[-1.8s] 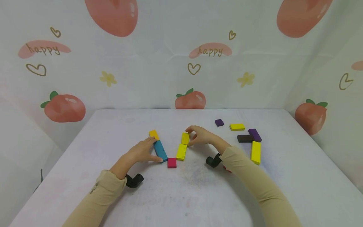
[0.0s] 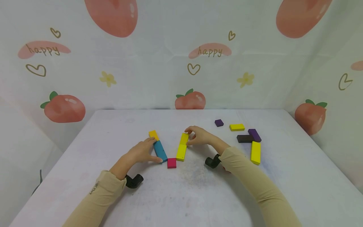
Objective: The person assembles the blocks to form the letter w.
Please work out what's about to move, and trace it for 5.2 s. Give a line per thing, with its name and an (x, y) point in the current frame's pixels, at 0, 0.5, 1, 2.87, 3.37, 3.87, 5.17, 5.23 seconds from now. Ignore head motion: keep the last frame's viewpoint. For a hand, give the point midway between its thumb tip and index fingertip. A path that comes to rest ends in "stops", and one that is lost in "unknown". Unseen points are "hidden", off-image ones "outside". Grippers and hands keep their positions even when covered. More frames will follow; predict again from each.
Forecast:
small purple square block: (219, 123) (219, 123) (219, 123) (216, 123) (210, 125) (205, 126) (194, 131) (194, 131)
right hand: (184, 139) (191, 133) (213, 122) (216, 124) (210, 125) (204, 127) (193, 131) (193, 132)

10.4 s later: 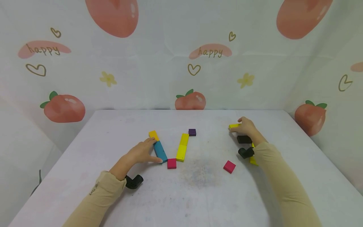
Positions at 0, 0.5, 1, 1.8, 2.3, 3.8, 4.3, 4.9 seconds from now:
yellow rectangular block: (234, 126) (230, 127) (224, 130) (214, 133) (209, 134) (202, 140) stops
right hand: (235, 126) (228, 126) (222, 129) (212, 133) (207, 135) (200, 140) stops

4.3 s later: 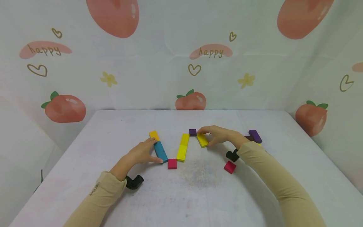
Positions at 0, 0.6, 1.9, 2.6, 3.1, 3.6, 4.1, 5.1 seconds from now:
dark brown rectangular block: (250, 138) (250, 138) (250, 138) (250, 138) (250, 138) (250, 138) (245, 139) (235, 138)
right hand: (201, 140) (202, 140) (202, 139) (206, 136) (226, 131) (241, 138) (242, 140) (233, 139)

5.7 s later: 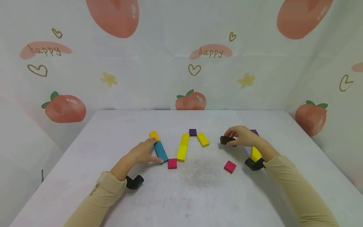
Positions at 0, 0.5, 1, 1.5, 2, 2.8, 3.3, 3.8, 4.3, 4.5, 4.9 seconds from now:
dark brown rectangular block: (228, 141) (225, 143) (222, 145) (219, 147) (216, 149) (211, 151) stops
right hand: (225, 142) (222, 144) (220, 145) (216, 147) (213, 148) (208, 149) stops

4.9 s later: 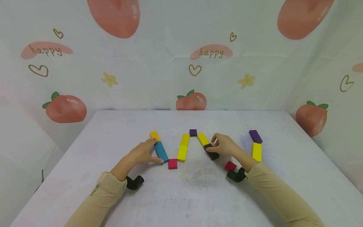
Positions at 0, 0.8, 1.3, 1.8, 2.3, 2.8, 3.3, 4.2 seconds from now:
right hand: (209, 148) (214, 155) (213, 155) (213, 154) (212, 154) (214, 154) (223, 160) (226, 167)

